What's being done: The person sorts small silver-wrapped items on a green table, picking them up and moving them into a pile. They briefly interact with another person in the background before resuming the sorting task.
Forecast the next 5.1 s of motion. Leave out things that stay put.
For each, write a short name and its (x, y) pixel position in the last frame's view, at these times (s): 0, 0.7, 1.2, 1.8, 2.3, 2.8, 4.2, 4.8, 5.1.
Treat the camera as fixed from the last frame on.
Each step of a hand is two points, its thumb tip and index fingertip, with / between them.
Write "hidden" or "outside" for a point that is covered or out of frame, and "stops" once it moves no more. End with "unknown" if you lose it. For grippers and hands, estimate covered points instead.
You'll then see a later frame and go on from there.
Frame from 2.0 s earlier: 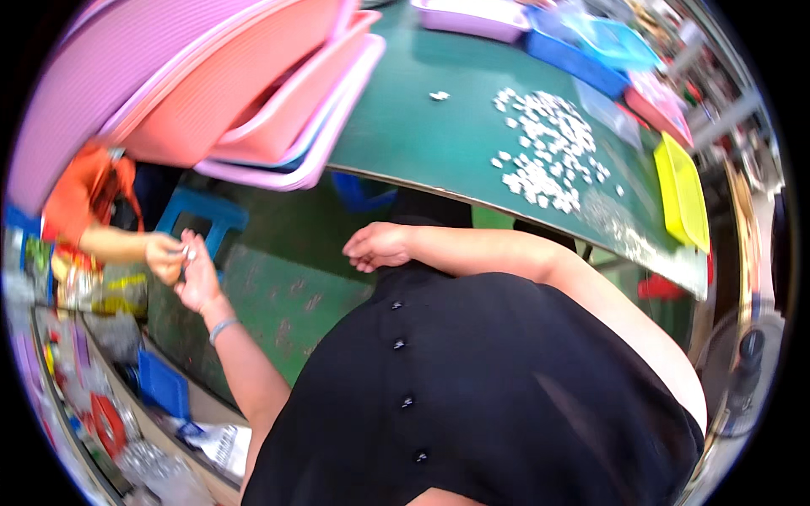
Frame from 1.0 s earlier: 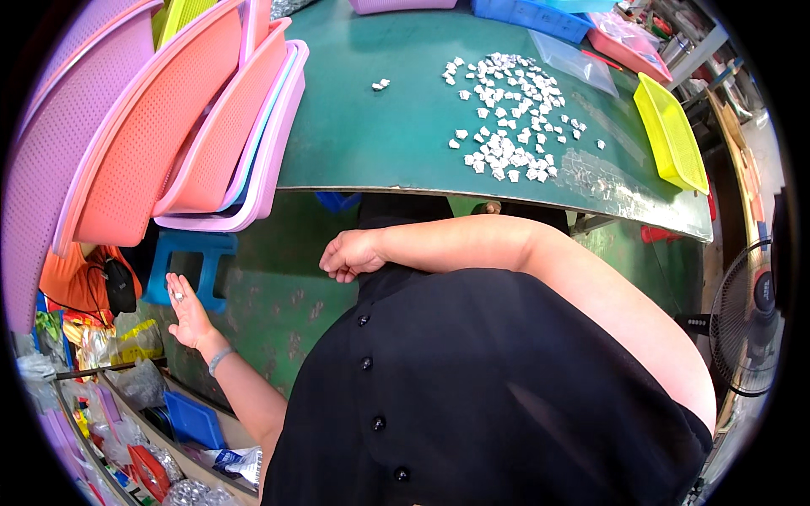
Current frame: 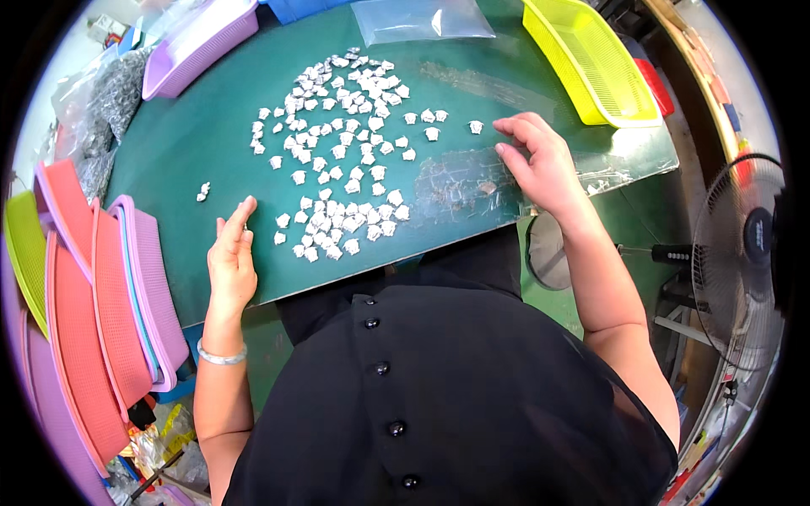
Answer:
small silver piece: (229, 317) (242, 216) (242, 216) (242, 216) (242, 216) (242, 216) hidden hidden hidden
small silver piece: (476, 126) (471, 127) (467, 102) hidden hidden hidden hidden hidden hidden
small silver piece: (432, 133) (432, 133) (432, 133) (432, 133) (432, 133) (438, 115) hidden hidden hidden
left hand: (242, 233)/(247, 200) (222, 224)/(217, 193) (220, 228)/(215, 205) (270, 210)/(269, 184) (273, 216)/(271, 192) (344, 146)/(334, 131) (364, 99)/(371, 85) (365, 105)/(361, 102) (354, 97)/(356, 92)
right hand: (497, 148)/(495, 128) (471, 136)/(472, 124) (449, 113)/(442, 105) (432, 119)/(429, 112) (443, 131)/(438, 122) (442, 114)/(445, 115) (402, 90)/(397, 80) (392, 90)/(386, 83) (400, 90)/(397, 85)

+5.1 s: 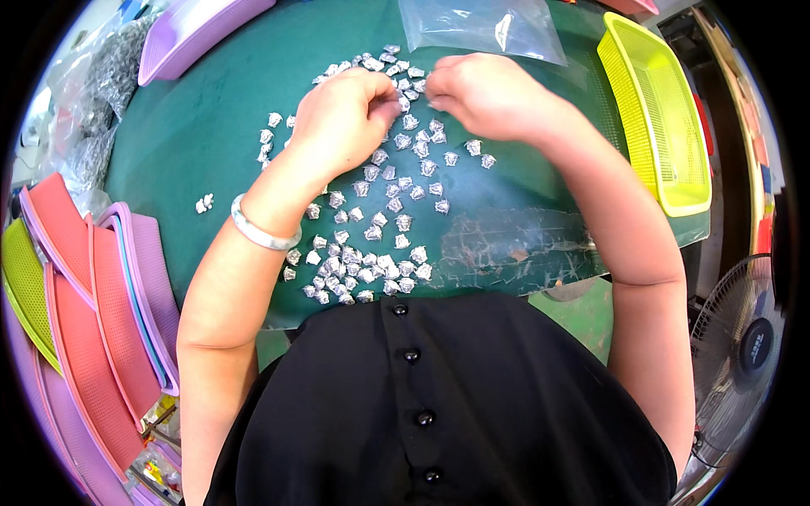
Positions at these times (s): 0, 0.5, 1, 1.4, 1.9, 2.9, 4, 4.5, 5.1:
left hand: (387, 110)/(390, 103) (397, 112)/(396, 99) (401, 98)/(394, 91) (403, 85)/(391, 77) (403, 74)/(396, 71) (391, 58)/(381, 53) (353, 57)/(357, 50) (341, 73)/(341, 61) (319, 71)/(319, 72)
right hand: (444, 108)/(441, 100) (425, 101)/(416, 95) (434, 79)/(436, 74) (427, 66)/(436, 64) (448, 72)/(444, 69) (458, 47)/(452, 51) (395, 49)/(386, 48) (388, 53)/(374, 57) (389, 63)/(375, 65)

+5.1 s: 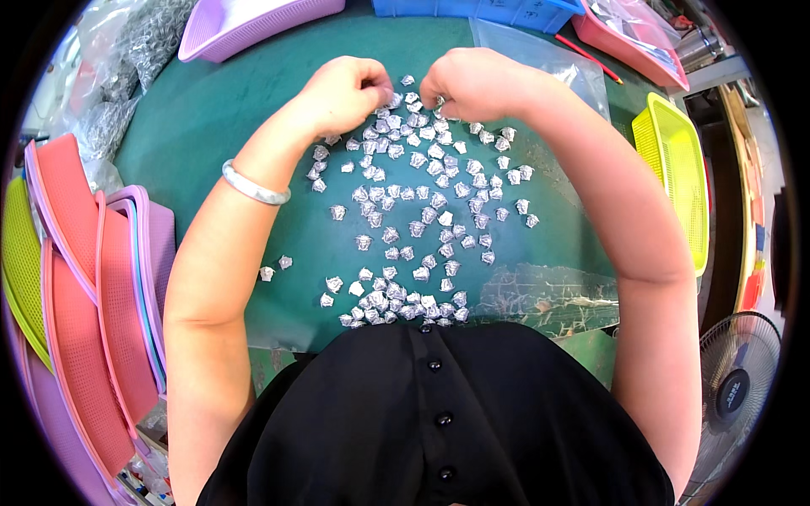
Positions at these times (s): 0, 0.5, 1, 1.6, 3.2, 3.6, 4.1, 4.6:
left hand: (381, 94)/(379, 95) (386, 94)/(383, 80) (363, 113)/(375, 102) (357, 114)/(366, 96) (365, 110)/(360, 104) (395, 120)/(391, 107) (378, 133)/(382, 123) (379, 150)/(378, 137)
right hand: (452, 104)/(437, 102) (448, 100)/(431, 95) (427, 94)/(417, 92) (433, 96)/(422, 94) (422, 113)/(417, 108) (428, 116)/(428, 116) (415, 132)/(416, 127) (468, 144)/(475, 136)

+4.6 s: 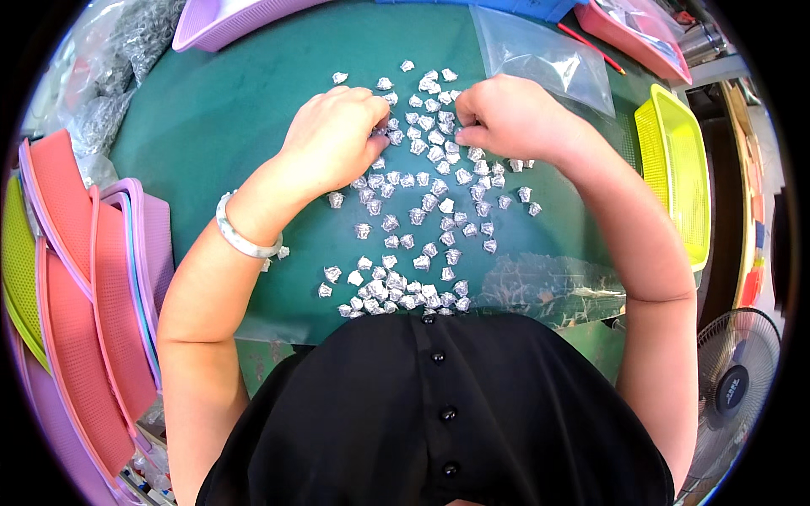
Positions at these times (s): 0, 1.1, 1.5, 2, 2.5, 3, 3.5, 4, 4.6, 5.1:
small silver piece: (325, 290) (325, 290) (325, 290) (325, 290) (325, 290) (325, 290) (331, 275) (281, 252) (272, 256) (264, 260)
left hand: (378, 138)/(377, 124) (401, 172)/(403, 162) (311, 177)/(312, 171) (324, 107)/(328, 85) (342, 94)/(330, 92) (291, 135)/(298, 121) (318, 270)/(320, 253) (289, 244)/(275, 229) (302, 227)/(314, 209) (271, 255)/(265, 236)
right hand: (470, 131)/(477, 123) (463, 152)/(466, 145) (458, 203)/(459, 198) (460, 211)/(456, 205) (456, 200)/(464, 193) (461, 229)/(464, 222) (420, 248)/(437, 238) (371, 262)/(377, 254) (369, 255)/(380, 249) (313, 235)/(302, 224)

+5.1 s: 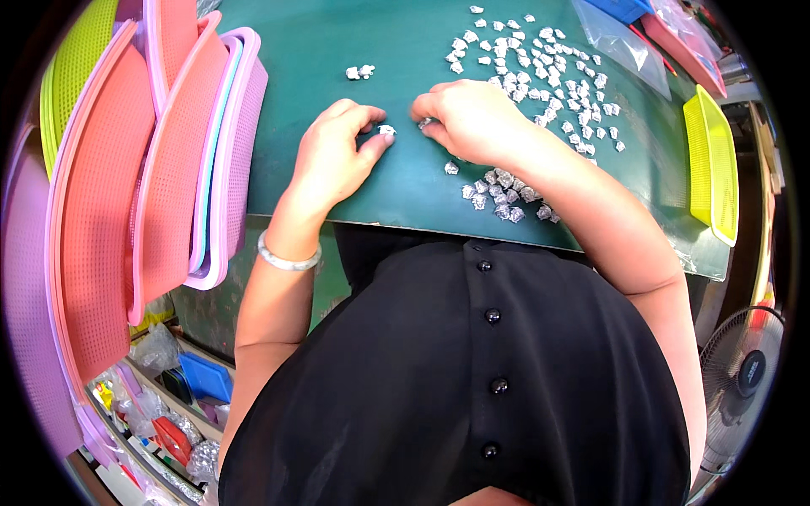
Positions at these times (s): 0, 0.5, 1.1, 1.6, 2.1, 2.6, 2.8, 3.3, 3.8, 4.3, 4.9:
small silver piece: (386, 132) (401, 134) (411, 145) hidden hidden hidden hidden hidden hidden hidden hidden
small silver piece: (427, 124) (410, 146) stops
small silver piece: hidden hidden hidden hidden (511, 123) (449, 140) (403, 147) (379, 133) (388, 133) stops
left hand: (381, 139)/(381, 119) (404, 140)/(394, 127) (400, 153)/(402, 135) (440, 140)/(437, 121) (483, 181)/(480, 167) (383, 154)/(373, 150) (382, 158)/(374, 138) (374, 118)/(379, 115) (365, 126)/(373, 113) (362, 150)/(360, 134) (380, 160)/(373, 137)
right hand: (432, 127)/(422, 116) (487, 155)/(480, 143) (465, 145)/(467, 135) (503, 82)/(471, 86) (516, 121)/(502, 101) (450, 136)/(431, 118) (406, 137)/(393, 126) (434, 139)/(417, 120) (424, 118)/(410, 110) (462, 88)/(441, 74) (439, 114)/(434, 106)

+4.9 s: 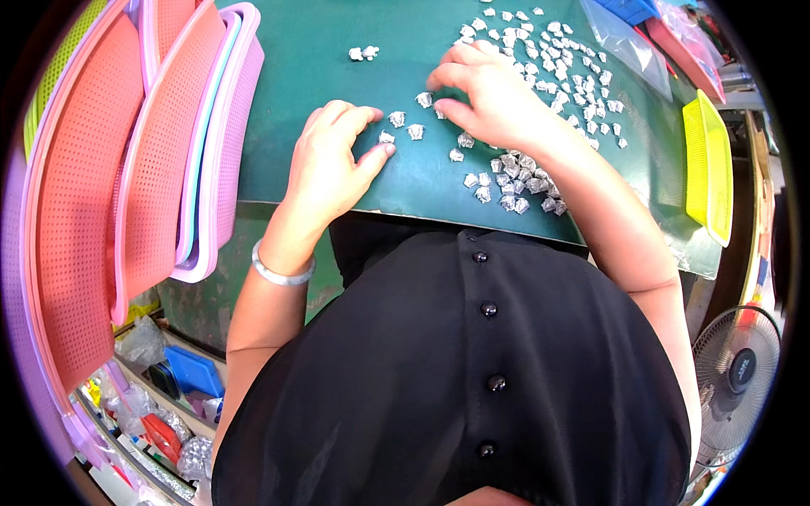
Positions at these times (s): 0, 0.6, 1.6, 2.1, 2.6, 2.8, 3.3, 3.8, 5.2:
left hand: (382, 145)/(375, 120) (395, 165)/(392, 149) (457, 177)/(469, 163) (450, 184)/(471, 177) (486, 206)/(505, 197) (496, 207)/(512, 201) (504, 214)/(519, 200) (498, 215)/(517, 194) (528, 202)/(542, 186)
right hand: (445, 101)/(439, 92) (520, 127)/(515, 118) (554, 169)/(546, 161) (549, 206)/(544, 197) (566, 218)/(570, 209) (560, 220)/(563, 209) (550, 227)/(559, 216) (545, 214)/(548, 203) (570, 210)/(576, 194)

